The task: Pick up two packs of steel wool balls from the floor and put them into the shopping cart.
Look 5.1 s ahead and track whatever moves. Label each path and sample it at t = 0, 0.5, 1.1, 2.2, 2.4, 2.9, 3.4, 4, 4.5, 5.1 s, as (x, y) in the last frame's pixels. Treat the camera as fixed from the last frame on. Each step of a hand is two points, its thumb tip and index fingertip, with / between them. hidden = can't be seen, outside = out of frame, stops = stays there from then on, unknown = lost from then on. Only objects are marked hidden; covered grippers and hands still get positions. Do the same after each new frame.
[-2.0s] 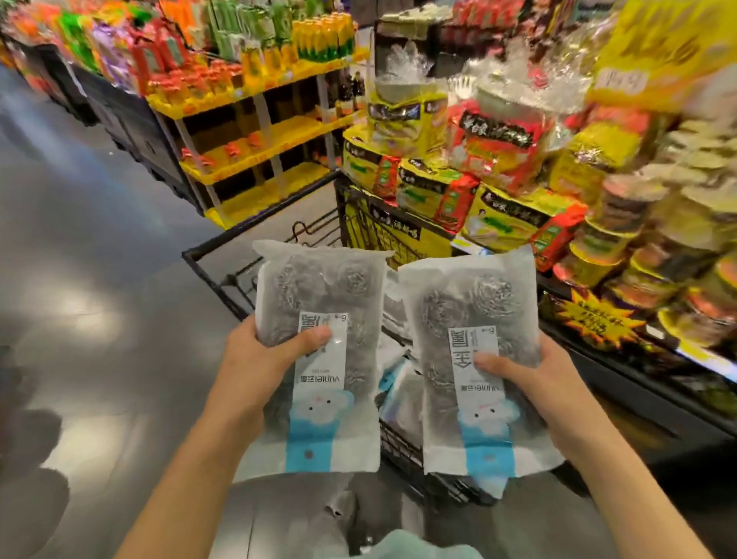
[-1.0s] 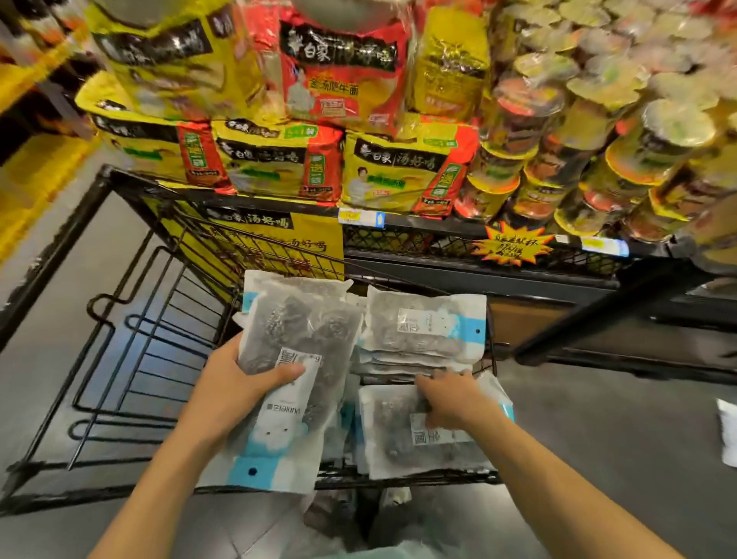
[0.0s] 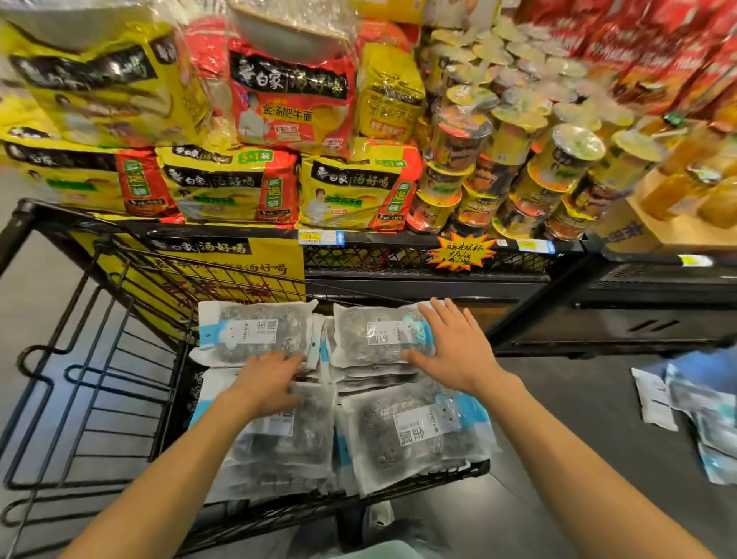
white and blue pack of steel wool balls: (267, 424) (281, 438) hidden hidden hidden hidden hidden hidden hidden hidden
white and blue pack of steel wool balls: hidden hidden hidden (731, 406) (731, 406) (731, 406) (731, 406) (731, 406) (721, 405) (706, 403)
left hand: (304, 398)/(305, 353) (405, 306)/(383, 230) outside outside outside outside outside (733, 406)/(727, 394) (718, 401)/(711, 388) (704, 409)/(696, 393)
right hand: (401, 345)/(420, 298) (455, 326)/(484, 269) outside outside outside outside outside outside (722, 438)/(725, 421) (721, 441)/(729, 438)

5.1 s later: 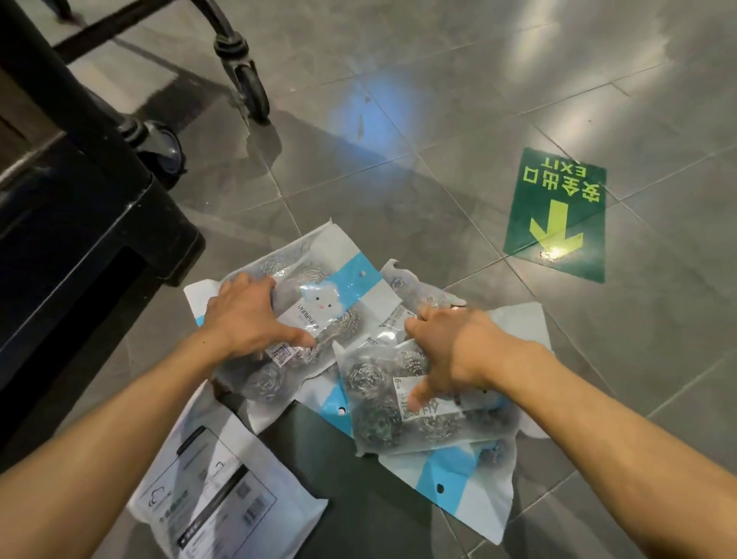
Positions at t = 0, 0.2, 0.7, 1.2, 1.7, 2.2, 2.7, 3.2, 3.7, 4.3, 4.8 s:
white and blue pack of steel wool balls: (304, 320) (302, 324) (272, 279) hidden hidden hidden hidden hidden hidden hidden hidden
white and blue pack of steel wool balls: (435, 390) (448, 394) (472, 329) hidden hidden hidden hidden hidden hidden hidden hidden
left hand: (316, 341)/(278, 307) (314, 342)/(291, 299) (299, 292)/(262, 253) unknown
right hand: (407, 408)/(412, 341) (409, 405)/(427, 343) (457, 299)/(466, 276) unknown

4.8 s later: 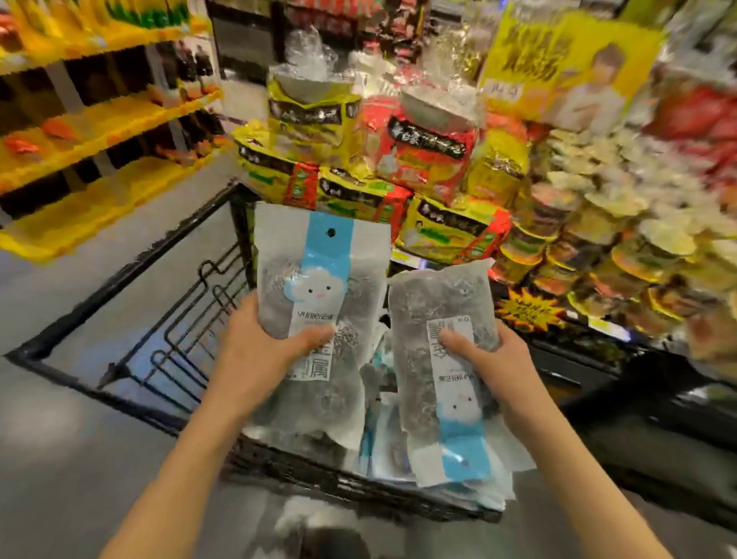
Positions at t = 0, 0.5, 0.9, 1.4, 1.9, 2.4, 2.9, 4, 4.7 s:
white and blue pack of steel wool balls: (317, 325) (348, 308) (342, 312) (342, 318) (362, 309) (362, 309) hidden hidden hidden
white and blue pack of steel wool balls: (453, 371) (445, 366) (438, 362) (437, 356) (444, 346) hidden hidden hidden hidden
left hand: (333, 334)/(300, 295) (354, 318)/(345, 291) (347, 321)/(346, 296) (333, 317)/(352, 307) (386, 295)/(384, 263) (587, 347)/(612, 268) outside outside outside
right hand: (439, 340)/(452, 326) (424, 346)/(446, 342) (420, 358)/(431, 333) (431, 335)/(446, 319) (440, 300)/(460, 277) (707, 435)/outside unknown

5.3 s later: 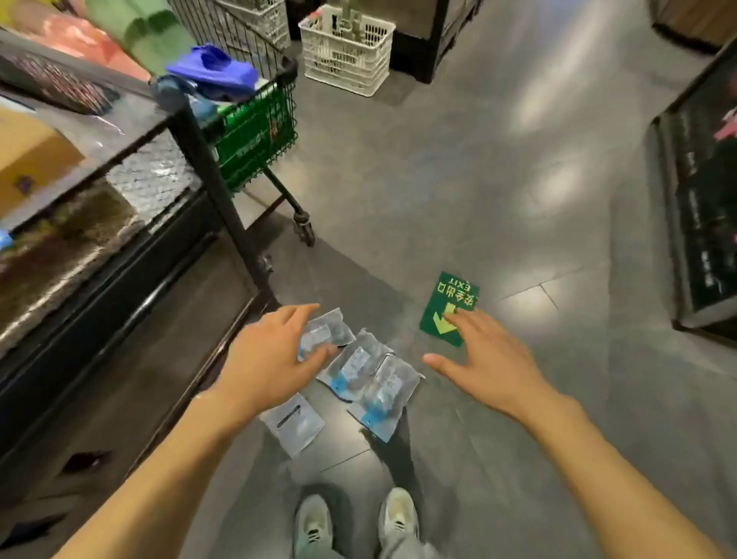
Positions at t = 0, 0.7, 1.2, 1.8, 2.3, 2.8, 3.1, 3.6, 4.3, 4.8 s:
white and blue pack of steel wool balls: (355, 365) (355, 365) (355, 365) (355, 364) (359, 371) (341, 363) (361, 295) hidden hidden hidden
white and blue pack of steel wool balls: (386, 396) (386, 396) (386, 396) (394, 405) (397, 400) (413, 395) (582, 349) hidden hidden hidden
left hand: (338, 343)/(315, 303) (354, 376)/(346, 354) (350, 363)/(340, 349) (360, 361)/(347, 351) (367, 376)/(359, 360) (350, 364)/(336, 344) (378, 281)/(350, 242) unknown
right hand: (427, 351)/(444, 306) (392, 380)/(406, 359) (395, 378)/(407, 387) (400, 390)/(401, 384) (402, 387)/(402, 379) (420, 375)/(419, 365) (606, 279)/(575, 253) unknown

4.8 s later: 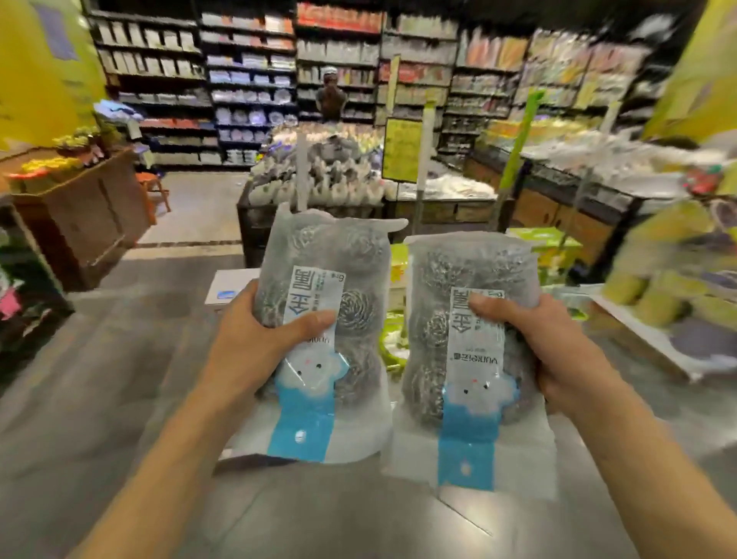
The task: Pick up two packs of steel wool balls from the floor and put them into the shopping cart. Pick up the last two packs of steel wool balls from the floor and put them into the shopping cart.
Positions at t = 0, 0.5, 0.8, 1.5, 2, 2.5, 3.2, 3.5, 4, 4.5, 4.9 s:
white and blue pack of steel wool balls: (319, 334) (565, 308) (727, 340) outside outside outside outside outside outside hidden hidden
white and blue pack of steel wool balls: (473, 361) (712, 390) outside outside outside outside outside outside outside outside hidden
left hand: (332, 321)/(306, 295) (586, 293)/(576, 267) outside outside outside outside outside outside unknown
right hand: (471, 303)/(469, 283) outside outside unknown

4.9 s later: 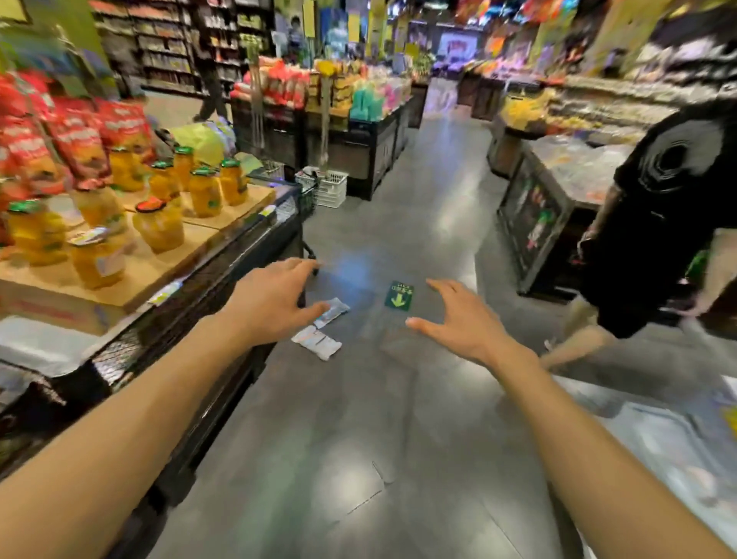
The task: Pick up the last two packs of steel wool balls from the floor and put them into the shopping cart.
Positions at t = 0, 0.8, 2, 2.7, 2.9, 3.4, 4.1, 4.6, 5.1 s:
white and blue pack of steel wool balls: (317, 341) (317, 341) (317, 341) (317, 341) (317, 341) (319, 342) (322, 341) (323, 293) (352, 176)
white and blue pack of steel wool balls: (329, 312) (329, 312) (329, 312) (329, 312) (329, 312) (328, 313) (334, 312) (344, 285) (388, 177)
left hand: (332, 302)/(320, 258) (350, 217)/(345, 201) (327, 227)/(325, 224) (322, 302)/(320, 292) (317, 309)/(314, 300) (316, 333)/(309, 347) (325, 333)/(317, 336) (328, 292)/(321, 287) (356, 175)/(349, 169)
right hand: (408, 321)/(428, 283) (405, 220)/(419, 205) (347, 223)/(353, 220) (330, 298)/(329, 289) (327, 304)/(325, 295) (323, 313)/(323, 306) (333, 308)/(333, 313) (345, 281)/(345, 283) (389, 169)/(391, 178)

